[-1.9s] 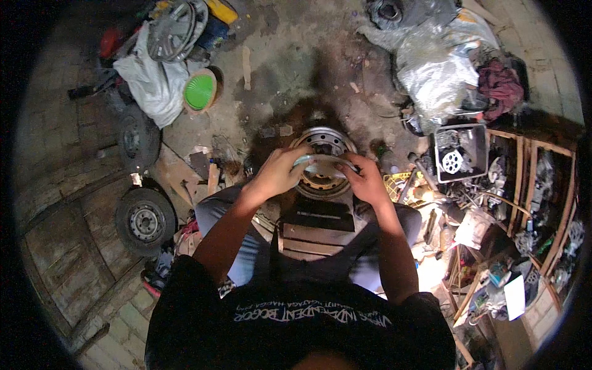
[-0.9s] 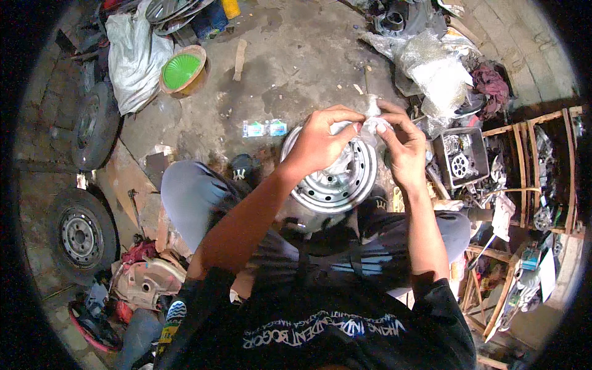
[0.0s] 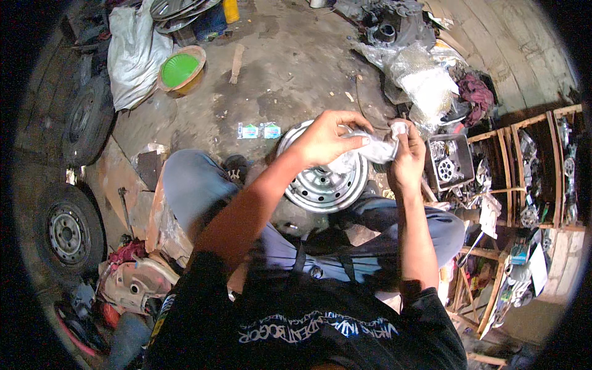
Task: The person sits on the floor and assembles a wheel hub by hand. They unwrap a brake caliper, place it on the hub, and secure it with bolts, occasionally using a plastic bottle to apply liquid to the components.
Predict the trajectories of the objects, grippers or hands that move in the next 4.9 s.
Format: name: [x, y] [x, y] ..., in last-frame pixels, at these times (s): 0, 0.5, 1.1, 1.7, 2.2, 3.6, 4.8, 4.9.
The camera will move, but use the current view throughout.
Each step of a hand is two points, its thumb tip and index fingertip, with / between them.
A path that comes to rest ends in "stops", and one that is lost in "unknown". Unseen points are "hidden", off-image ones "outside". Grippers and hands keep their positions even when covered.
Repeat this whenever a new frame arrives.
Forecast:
clear plastic bag: [372, 148] [340, 193] stops
dark metal caliper-like part: [321, 172] [321, 172] [321, 172] [321, 172] [321, 154] [324, 160] [320, 155] [320, 155]
left hand: [365, 144]/[370, 134] [325, 183]/[328, 177] [336, 178]/[334, 179] [337, 183]/[336, 180] [332, 174]/[329, 168] [331, 184]/[329, 178] [334, 172]/[331, 167] [333, 172]/[331, 168]
right hand: [395, 128]/[387, 124] [350, 159]/[348, 154] [344, 164]/[342, 159] [337, 172]/[335, 159] [339, 170]/[334, 160] [341, 181]/[334, 170] [340, 166]/[338, 160] [339, 166]/[336, 160]

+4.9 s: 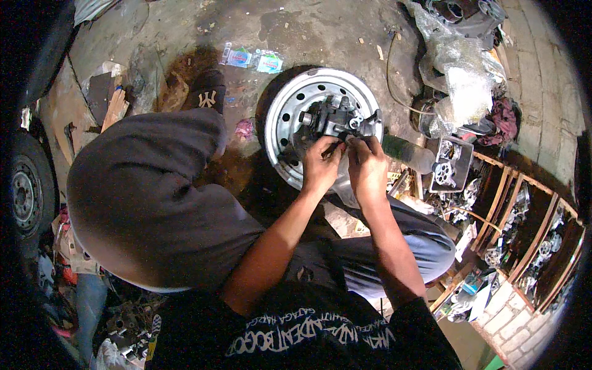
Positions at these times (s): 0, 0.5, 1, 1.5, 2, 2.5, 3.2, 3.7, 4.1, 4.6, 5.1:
dark metal caliper-like part: [333, 122] [331, 122] [333, 121] [331, 120] [334, 120] [333, 120] [334, 120] [334, 120] [337, 120] [337, 119] [349, 129]
right hand: [354, 149]/[354, 140] [350, 139]/[357, 127] [354, 151]/[354, 140] [352, 139]/[357, 132] [356, 155]/[355, 143] [354, 140]/[360, 139] [348, 159]/[350, 142] [356, 157]/[353, 138] [358, 159]/[357, 143] [353, 162]/[351, 139] [357, 157]/[354, 143]

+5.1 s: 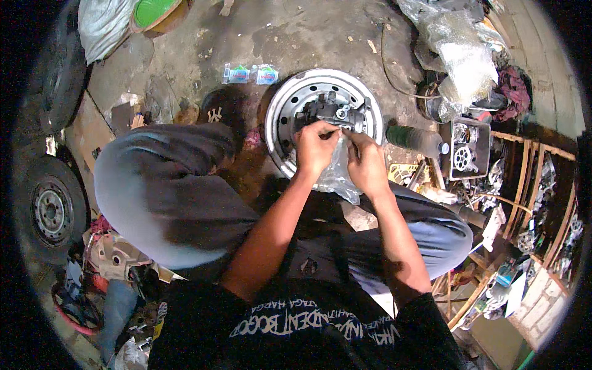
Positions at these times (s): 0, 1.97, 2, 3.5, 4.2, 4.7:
clear plastic bag: [338, 174] [349, 179] [351, 181] [503, 265] [538, 170] [564, 199]
left hand: [338, 132]/[335, 130] [336, 137]/[342, 118] [337, 138]/[345, 119] [379, 122]/[392, 94] [387, 98]/[383, 81] [402, 98]/[402, 79]
right hand: [353, 148]/[348, 135] [355, 144]/[353, 131] [356, 142]/[354, 130] [408, 128]/[409, 92] [417, 119]/[413, 99] [419, 105]/[420, 102]

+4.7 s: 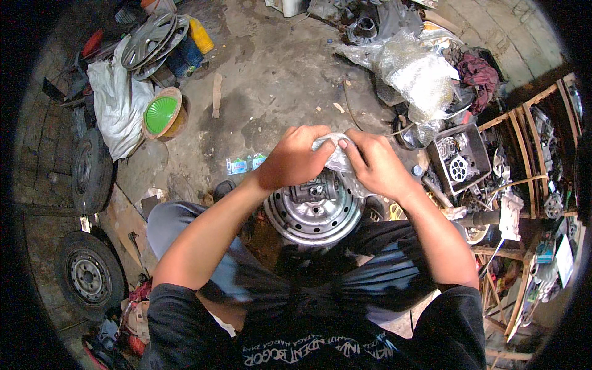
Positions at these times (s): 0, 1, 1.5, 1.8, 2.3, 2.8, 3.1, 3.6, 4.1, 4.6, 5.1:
clear plastic bag: [339, 157] [343, 148] [355, 153] [362, 148] [401, 119] [354, 118] stops
small scrap of clear plastic: hidden hidden hidden hidden [273, 134] [308, 149] [317, 155] [323, 157] [316, 188] stops
left hand: [332, 150]/[329, 135] [335, 148]/[332, 138] [356, 161]/[347, 163] [359, 167]/[352, 170] [257, 132]/[269, 136] [291, 146]/[294, 138] [311, 147]/[311, 145] [321, 155]/[321, 152] [316, 186]/[317, 181] stops
right hand: [343, 149]/[349, 146] [339, 147]/[347, 150] [357, 140]/[362, 145] [370, 125]/[377, 138] [392, 117]/[406, 111] [339, 135]/[339, 113] [321, 153]/[319, 144] [337, 158]/[338, 150] [322, 194]/[316, 180] [324, 194]/[322, 185] [328, 192]/[326, 186]

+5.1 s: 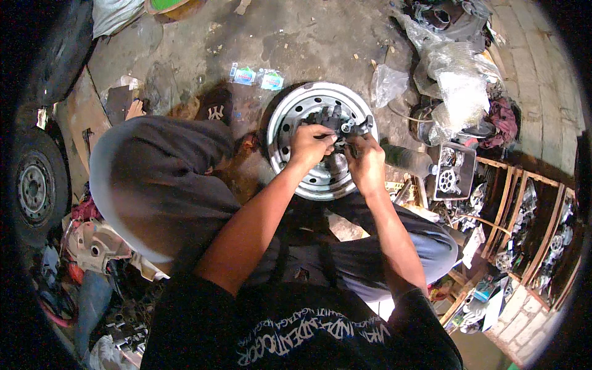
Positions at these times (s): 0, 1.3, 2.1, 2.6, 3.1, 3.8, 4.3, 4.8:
small scrap of clear plastic: [339, 141] [337, 140] [340, 143] [341, 147] [343, 147] [338, 148] [336, 153] [335, 156]
left hand: [335, 139]/[334, 134] [336, 144]/[335, 135] [341, 143]/[337, 142] [339, 146]/[338, 141] [337, 144]/[340, 138] [338, 142]/[341, 137] [333, 150]/[335, 145] [329, 153]/[333, 148]
right hand: [349, 148]/[350, 140] [346, 155]/[345, 140] [348, 151]/[347, 138] [350, 158]/[349, 145] [349, 151]/[353, 147] [343, 153]/[346, 143] [336, 164]/[342, 150] [334, 170]/[341, 152]

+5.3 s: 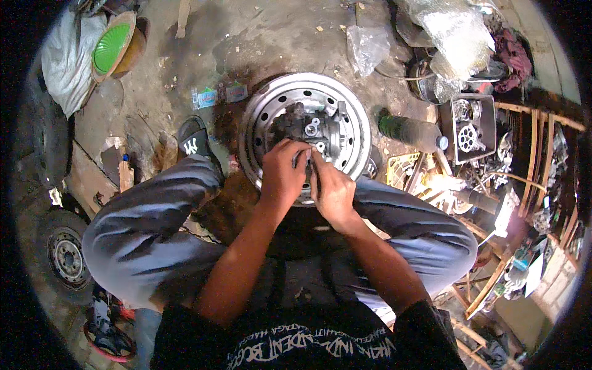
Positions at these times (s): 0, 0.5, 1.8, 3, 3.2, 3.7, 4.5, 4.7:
small scrap of clear plastic: [311, 153] [303, 147] [299, 131] [306, 142] [307, 143] [307, 141] [312, 142] [313, 140]
dark metal caliper-like part: [306, 131] [316, 133] [320, 135] [311, 126] stops
left hand: [304, 153]/[306, 147] [307, 149]/[301, 139] [303, 136]/[293, 132] [303, 138]/[299, 137] [308, 140]/[303, 138] [305, 139]/[305, 137] [310, 141]/[306, 139] [310, 140]/[301, 137]
right hand: [315, 173]/[316, 151] [309, 179]/[312, 176] [312, 179]/[317, 176] [314, 155]/[314, 149] [316, 156]/[317, 151] [317, 149]/[322, 142] stops

